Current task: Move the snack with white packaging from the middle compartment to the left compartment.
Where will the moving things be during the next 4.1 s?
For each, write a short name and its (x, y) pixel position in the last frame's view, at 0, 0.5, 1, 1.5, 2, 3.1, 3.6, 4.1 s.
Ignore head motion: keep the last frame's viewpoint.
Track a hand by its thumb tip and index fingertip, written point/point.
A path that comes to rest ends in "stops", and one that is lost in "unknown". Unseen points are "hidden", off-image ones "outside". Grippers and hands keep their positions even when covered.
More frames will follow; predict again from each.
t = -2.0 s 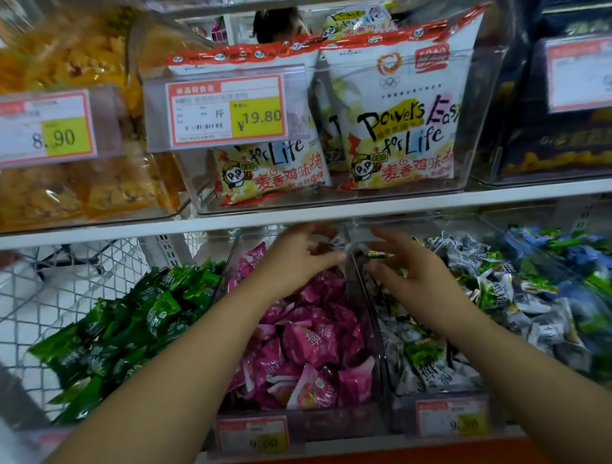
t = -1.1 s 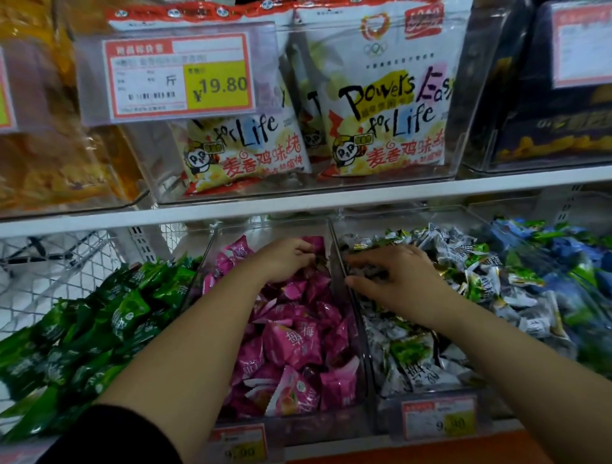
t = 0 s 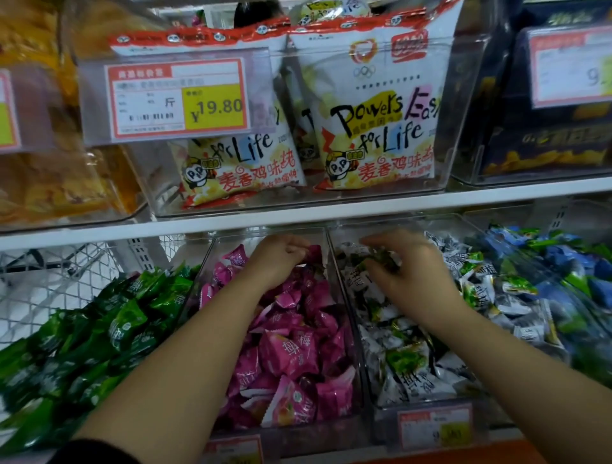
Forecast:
left hand: (304, 249)/(309, 245) (308, 244)/(310, 260) (318, 299)/(313, 305) (306, 268)/(318, 268) (318, 272)/(325, 276) (315, 278)/(316, 254) (313, 281)/(323, 259) (315, 288)/(318, 274)
right hand: (367, 260)/(359, 237) (332, 276)/(325, 260) stops

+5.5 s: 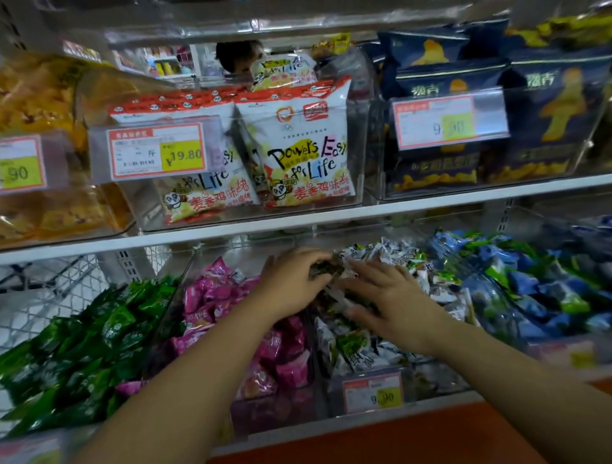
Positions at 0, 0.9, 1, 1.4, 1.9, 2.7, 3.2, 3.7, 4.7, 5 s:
white and green candy packet: (327, 270) (310, 275) (306, 275) hidden hidden hidden hidden hidden hidden hidden
left hand: (333, 272)/(334, 250) (314, 279)/(316, 256) (313, 279)/(315, 256) (311, 277)/(314, 256) (243, 258)/(252, 249) (157, 303)/(169, 283) (160, 311)/(174, 298) (162, 310)/(176, 296) (159, 312)/(173, 297) (155, 310)/(171, 294)
right hand: (344, 309)/(334, 276) (331, 297)/(320, 269) (348, 290)/(339, 267) (364, 273)/(356, 256) (289, 282)/(283, 272) (245, 297)/(240, 282) (217, 319)/(212, 301) (218, 289)/(214, 277) (224, 310)/(214, 309) (205, 315)/(200, 301)

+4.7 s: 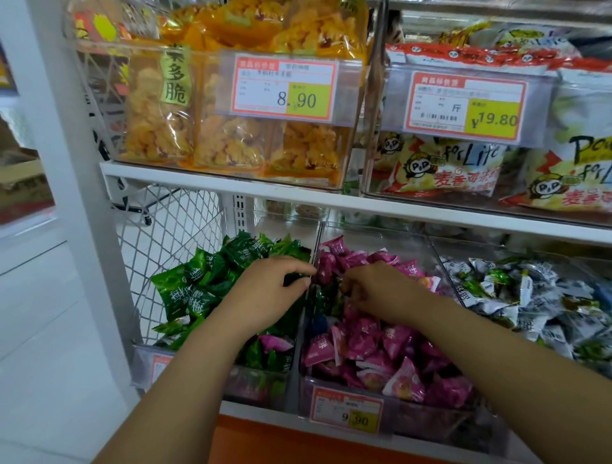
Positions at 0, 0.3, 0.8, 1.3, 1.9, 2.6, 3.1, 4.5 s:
dark green candy packet: (322, 298) (322, 298) (322, 232) (284, 236) (284, 236) (284, 236) hidden hidden
white and green candy packet: hidden hidden hidden hidden (349, 307) (328, 271) (294, 250) (512, 309)
left hand: (312, 277)/(322, 265) (308, 273)/(321, 261) (261, 269)/(269, 256) (265, 264)/(272, 255) (311, 277)/(319, 270) (326, 267)/(333, 248) (286, 242)/(291, 238) (516, 310)/(517, 291)
right hand: (355, 293)/(342, 287) (342, 292)/(332, 276) (325, 235)/(326, 221) (338, 259)/(330, 251) (360, 306)/(369, 313) (335, 262)/(333, 263) (330, 293)/(316, 270) (599, 335)/(573, 303)

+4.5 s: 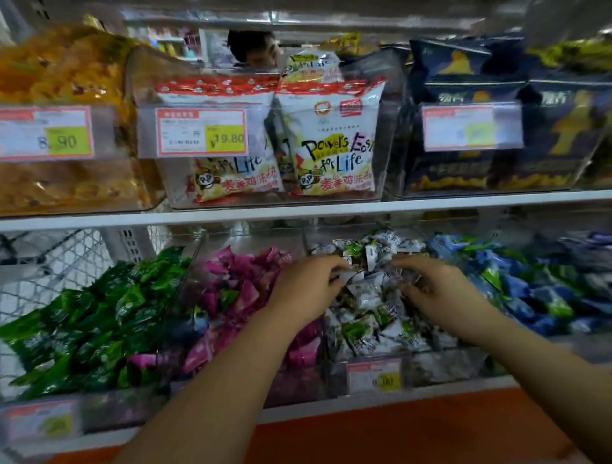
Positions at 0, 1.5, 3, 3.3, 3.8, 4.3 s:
blue candy packet: (200, 321) (197, 291) (288, 278) (333, 277) (481, 272) (505, 271)
left hand: (346, 275)/(350, 260) (203, 305)/(198, 261) (295, 287)/(290, 251) (343, 288)/(339, 251) (488, 279)/(486, 273) (472, 280)/(479, 279)
right hand: (400, 279)/(385, 259) (203, 272)/(204, 282) (386, 242)/(392, 239) (405, 271)/(383, 267) (490, 280)/(496, 269) (519, 268)/(508, 257)

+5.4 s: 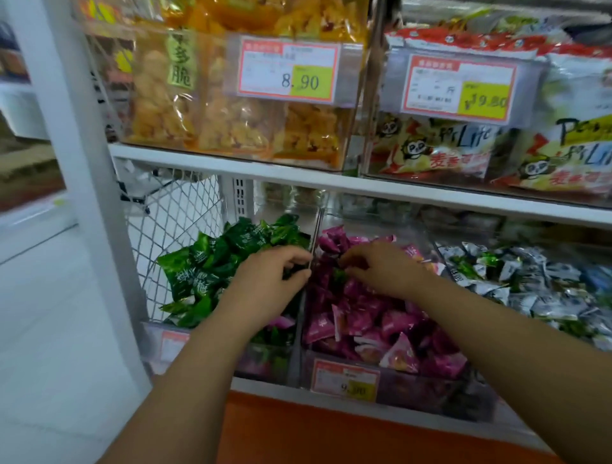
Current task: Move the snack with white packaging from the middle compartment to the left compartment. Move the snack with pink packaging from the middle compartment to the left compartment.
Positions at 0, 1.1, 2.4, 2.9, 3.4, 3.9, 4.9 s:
dark green candy packet: (338, 277) (275, 227) hidden hidden hidden hidden hidden
white candy packet: hidden hidden (351, 250) (294, 228) (276, 219) stops
white candy packet: hidden hidden hidden hidden hidden (339, 252) (327, 268)
left hand: (309, 269)/(316, 253) (234, 240)/(241, 223) (299, 244)/(308, 232) (293, 230)/(292, 218) (272, 218)/(271, 207) stops
right hand: (346, 265)/(337, 255) (286, 230)/(286, 221) (359, 240)/(360, 243) (346, 235)/(334, 232) (329, 256)/(320, 246) (349, 286)/(337, 281) (328, 275)/(324, 267)

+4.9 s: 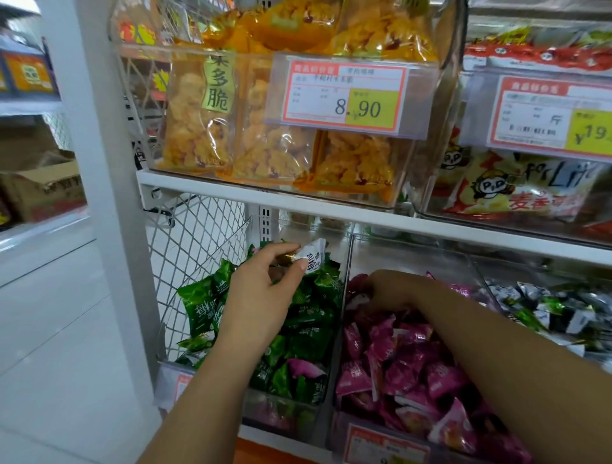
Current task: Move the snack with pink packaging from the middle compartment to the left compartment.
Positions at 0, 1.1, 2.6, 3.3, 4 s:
white candy packet: (308, 255) (326, 277) (323, 276) outside hidden
white candy packet: (358, 301) (361, 284) (348, 287) outside hidden
white candy packet: hidden hidden (402, 273) outside hidden
left hand: (305, 257)/(303, 242) (365, 279)/(350, 245) (357, 283)/(355, 248) outside outside
right hand: (359, 310)/(355, 300) (347, 294)/(362, 274) (416, 262)/(411, 262) outside outside

